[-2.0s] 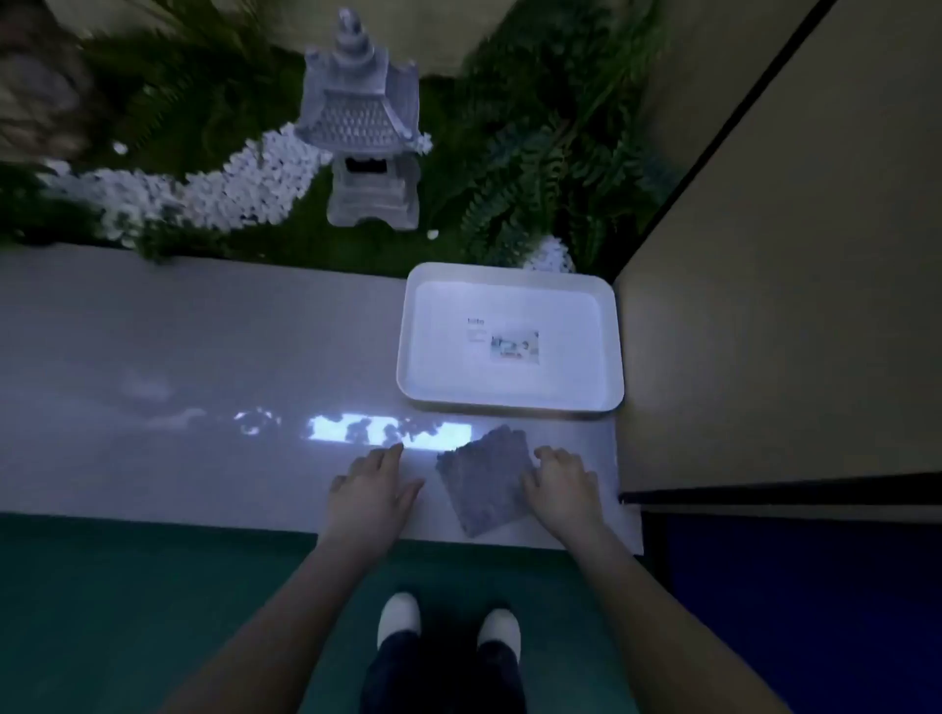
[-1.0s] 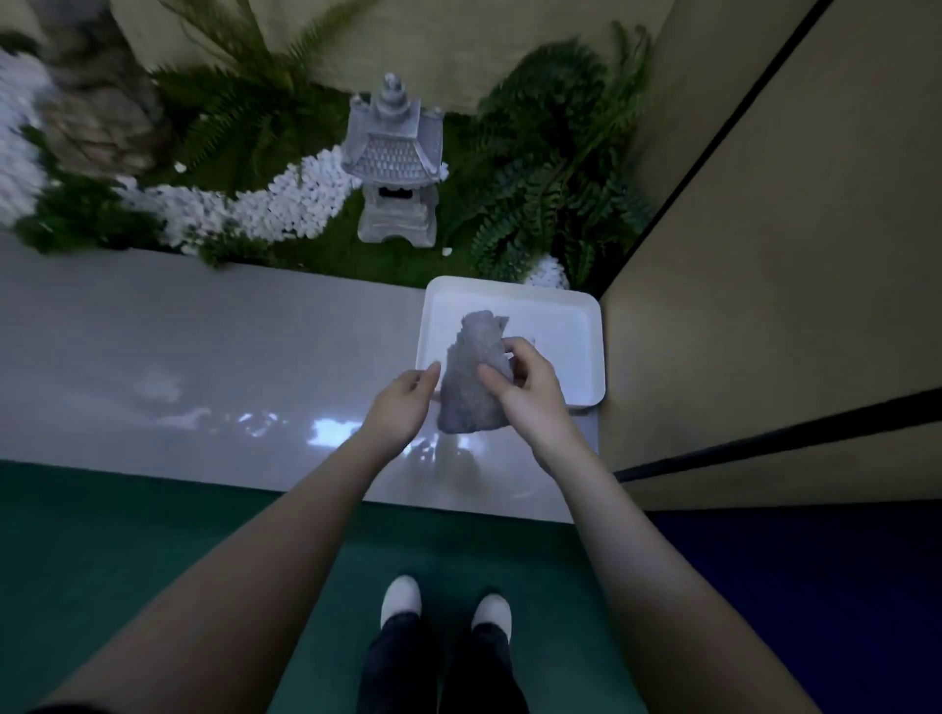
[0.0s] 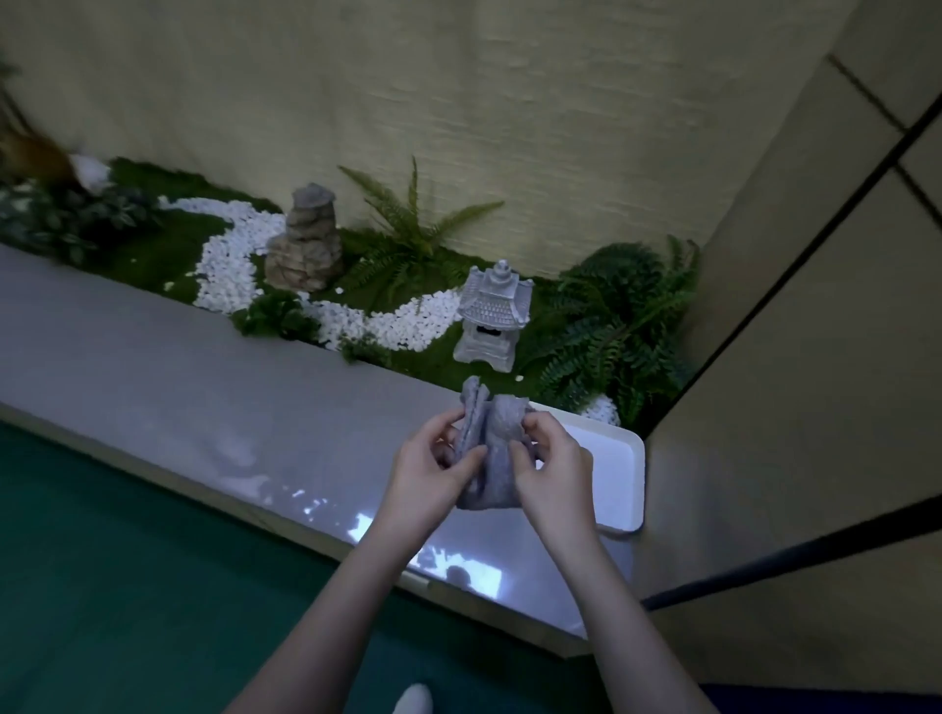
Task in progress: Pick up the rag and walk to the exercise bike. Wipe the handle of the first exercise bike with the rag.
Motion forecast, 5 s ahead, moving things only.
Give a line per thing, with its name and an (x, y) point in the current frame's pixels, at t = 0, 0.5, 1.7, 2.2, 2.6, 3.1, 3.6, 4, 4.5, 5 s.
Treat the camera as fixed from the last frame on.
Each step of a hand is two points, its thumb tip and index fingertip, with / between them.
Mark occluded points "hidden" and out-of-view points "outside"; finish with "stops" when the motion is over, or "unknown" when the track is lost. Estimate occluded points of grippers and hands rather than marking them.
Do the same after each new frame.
gray rag: (493, 445) (496, 537) hidden hidden hidden hidden hidden hidden hidden hidden
left hand: (483, 447)/(473, 409) (519, 581)/(482, 515) unknown
right hand: (514, 438)/(509, 427) (492, 517)/(496, 502) unknown

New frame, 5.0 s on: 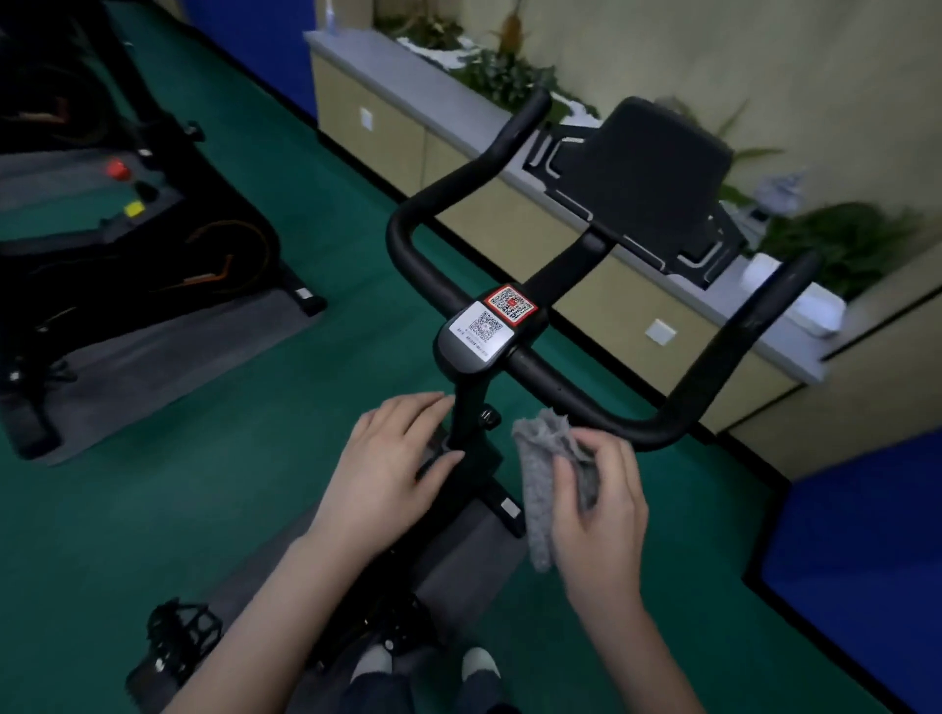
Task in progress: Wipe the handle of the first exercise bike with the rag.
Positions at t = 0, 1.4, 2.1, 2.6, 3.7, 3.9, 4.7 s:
gray rag: (548, 474) (556, 373) (598, 405) (556, 378) (487, 406) (497, 412) (535, 442)
left hand: (459, 454)/(448, 400) (494, 345)/(494, 315) (507, 352)/(518, 321) (504, 352)/(517, 322) (490, 355)/(512, 329) (485, 350)/(508, 331) (545, 389)/(553, 360)
right hand: (564, 459)/(564, 443) (560, 361)/(564, 347) (605, 409)/(609, 394) (560, 334)/(556, 335) (504, 398)/(517, 383) (513, 399)/(524, 390) (556, 425)/(561, 422)

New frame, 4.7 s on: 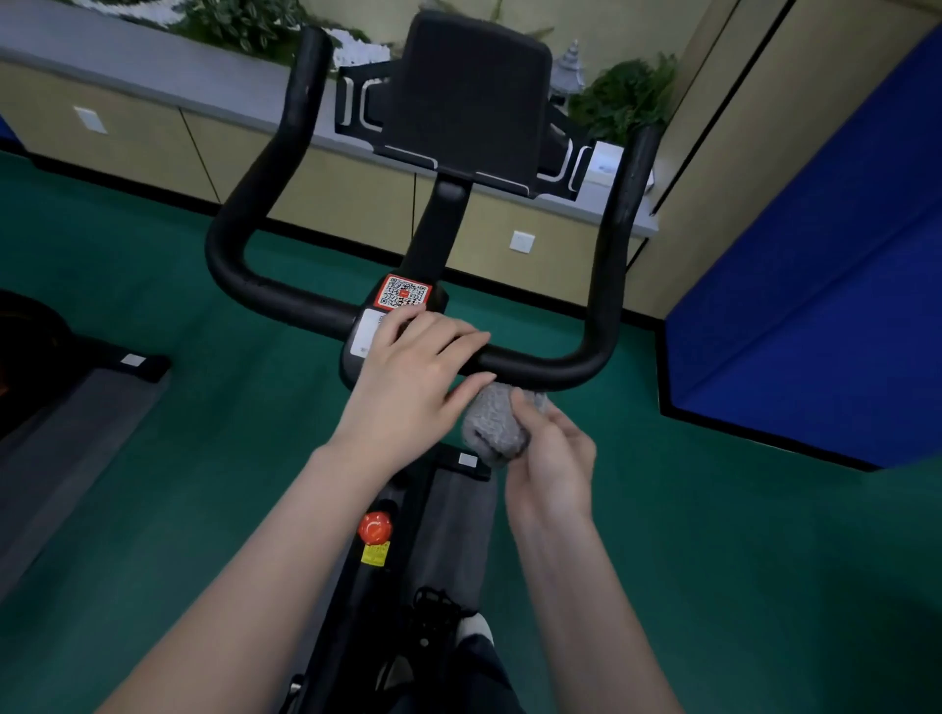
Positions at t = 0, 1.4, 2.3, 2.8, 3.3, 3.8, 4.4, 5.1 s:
gray rag: (496, 421) (538, 341) (599, 345) (624, 361) (566, 394) (581, 411) (558, 318) (574, 282)
left hand: (484, 368)/(477, 333) (489, 366)/(476, 336) (498, 366)/(478, 336) (562, 370)/(539, 346) (564, 369)/(543, 350) (568, 371)/(542, 349) (578, 367)/(547, 356) (618, 350)/(559, 331)
right hand: (508, 396)/(510, 389) (546, 339)/(538, 334) (591, 376)/(593, 348) (627, 363)/(642, 352) (581, 378)/(570, 360) (596, 390)/(591, 377) (576, 305)/(548, 307) (590, 265)/(567, 275)

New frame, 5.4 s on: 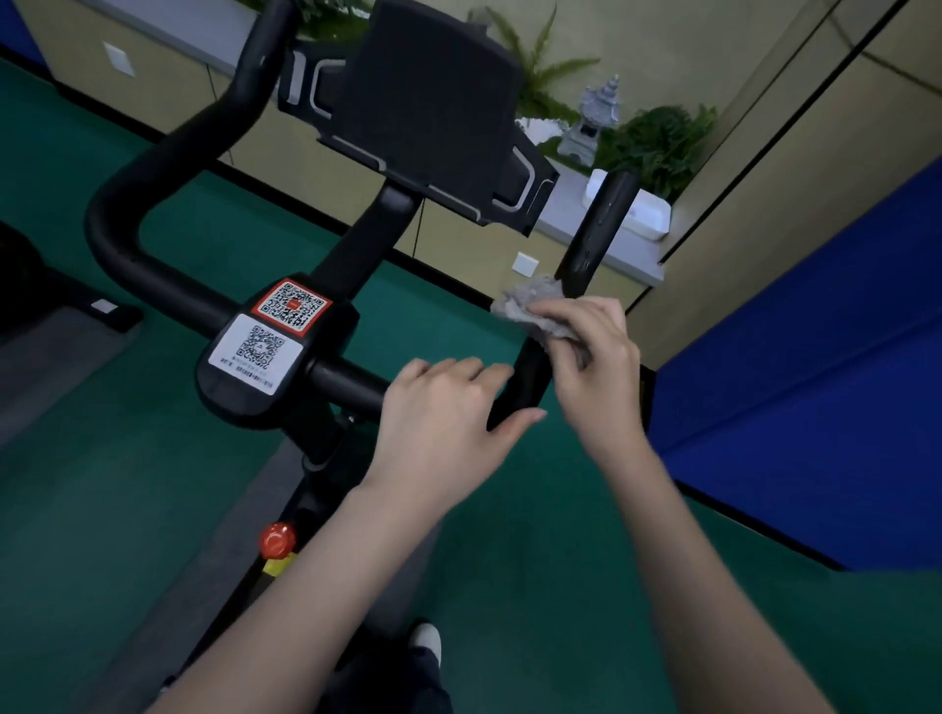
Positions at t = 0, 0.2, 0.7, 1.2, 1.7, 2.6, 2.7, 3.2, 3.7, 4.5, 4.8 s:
gray rag: (534, 311) (556, 325) (580, 316) (568, 366) (543, 395) (590, 298) (584, 288) (556, 265) (538, 267) (562, 217) (583, 219)
left hand: (544, 406)/(504, 382) (543, 407)/(510, 377) (541, 400)/(516, 373) (530, 396)/(504, 376) (535, 398)/(507, 379) (562, 357)/(533, 327) (562, 357)/(532, 331) (558, 355)/(530, 323) (561, 353)/(531, 320) (575, 310)/(555, 286) (577, 310)/(556, 283)
right hand: (557, 335)/(531, 310) (558, 347)/(552, 318) (580, 334)/(584, 306) (564, 366)/(561, 350) (549, 368)/(540, 352) (583, 305)/(584, 281) (576, 312)/(571, 284) (551, 280)/(541, 265) (551, 276)/(535, 278) (589, 232)/(568, 226) (604, 244)/(583, 226)

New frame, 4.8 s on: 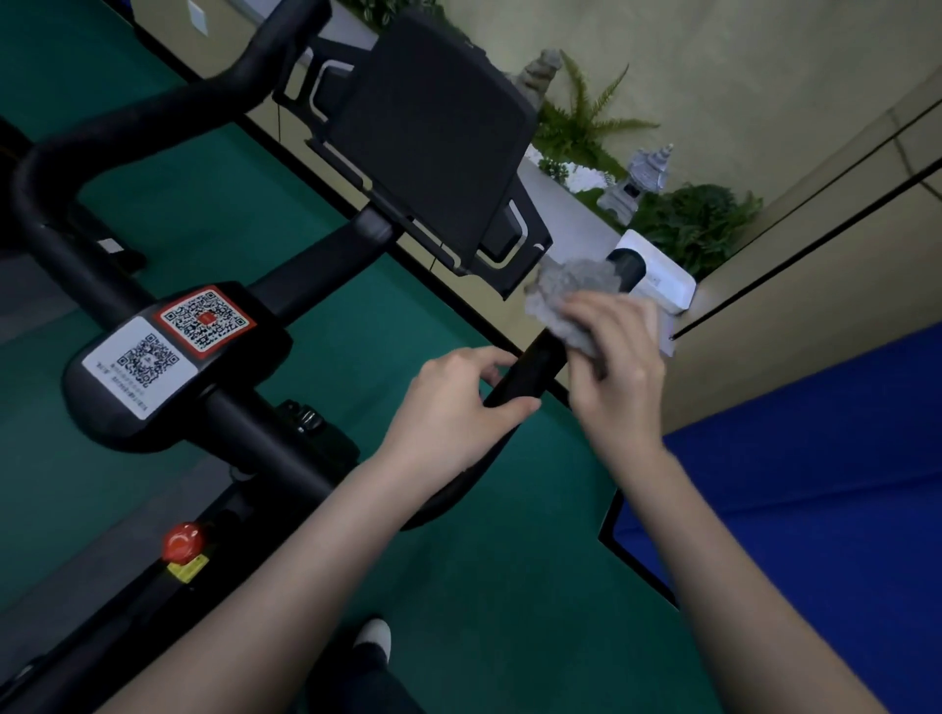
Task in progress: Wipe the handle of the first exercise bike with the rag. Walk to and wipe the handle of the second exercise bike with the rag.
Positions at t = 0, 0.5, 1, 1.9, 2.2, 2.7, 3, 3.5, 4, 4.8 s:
gray rag: (570, 296) (634, 245) (642, 294) (572, 408) (595, 426) (663, 569) (729, 656) outside outside (755, 421)
left hand: (539, 394)/(525, 357) (537, 396)/(523, 353) (538, 400)/(528, 357) (536, 400)/(528, 357) (541, 399)/(524, 356) (638, 503)/(627, 454) (649, 589)/(638, 533) (655, 678)/(635, 618) (687, 638)/(669, 586) (657, 400)/(633, 367)
right hand: (587, 328)/(569, 303) (641, 276)/(637, 240) (649, 291)/(642, 273) (572, 382)/(562, 366) (609, 418)/(599, 404) (681, 565)/(680, 545) (746, 657)/(743, 639) outside outside/(868, 709) (762, 414)/(758, 408)

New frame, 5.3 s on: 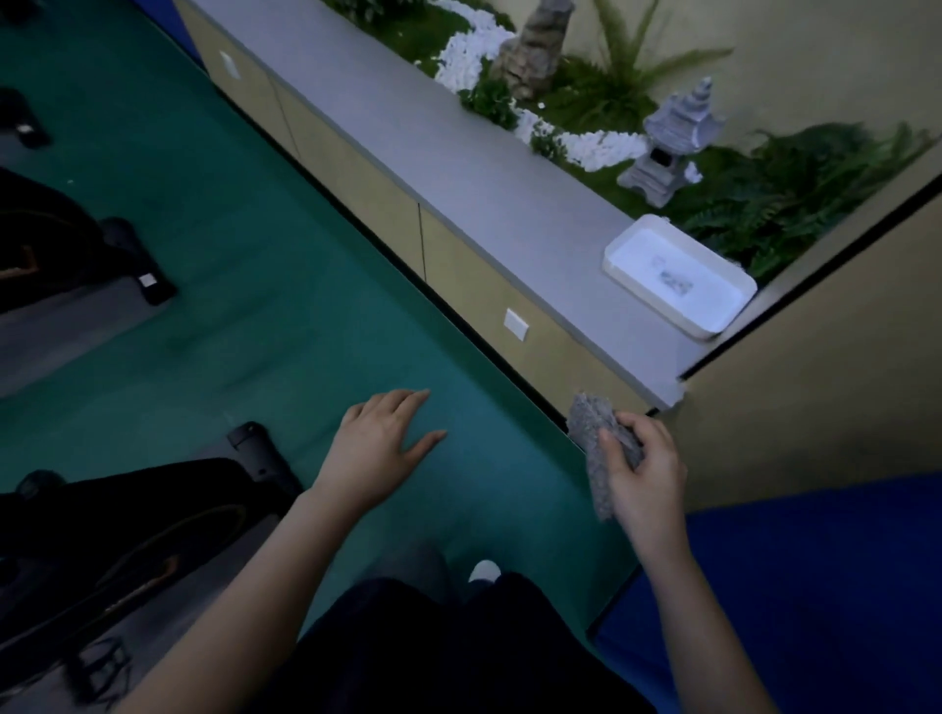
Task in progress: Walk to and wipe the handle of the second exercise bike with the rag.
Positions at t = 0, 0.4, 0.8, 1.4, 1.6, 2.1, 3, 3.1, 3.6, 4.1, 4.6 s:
gray rag: (596, 443) (529, 309) (442, 185) (345, 89) (340, 68) (237, 58) outside outside outside outside outside
left hand: (442, 430)/(426, 385) (404, 336)/(381, 314) (357, 224)/(337, 213) (281, 155)/(250, 159) (266, 130)/(233, 135) (187, 129)/(155, 139) outside outside outside outside outside
right hand: (605, 430)/(606, 417) (531, 296)/(528, 287) (443, 173)/(439, 167) (342, 81)/(335, 79) (337, 58)/(332, 58) (233, 49)/(228, 50) outside outside outside outside outside

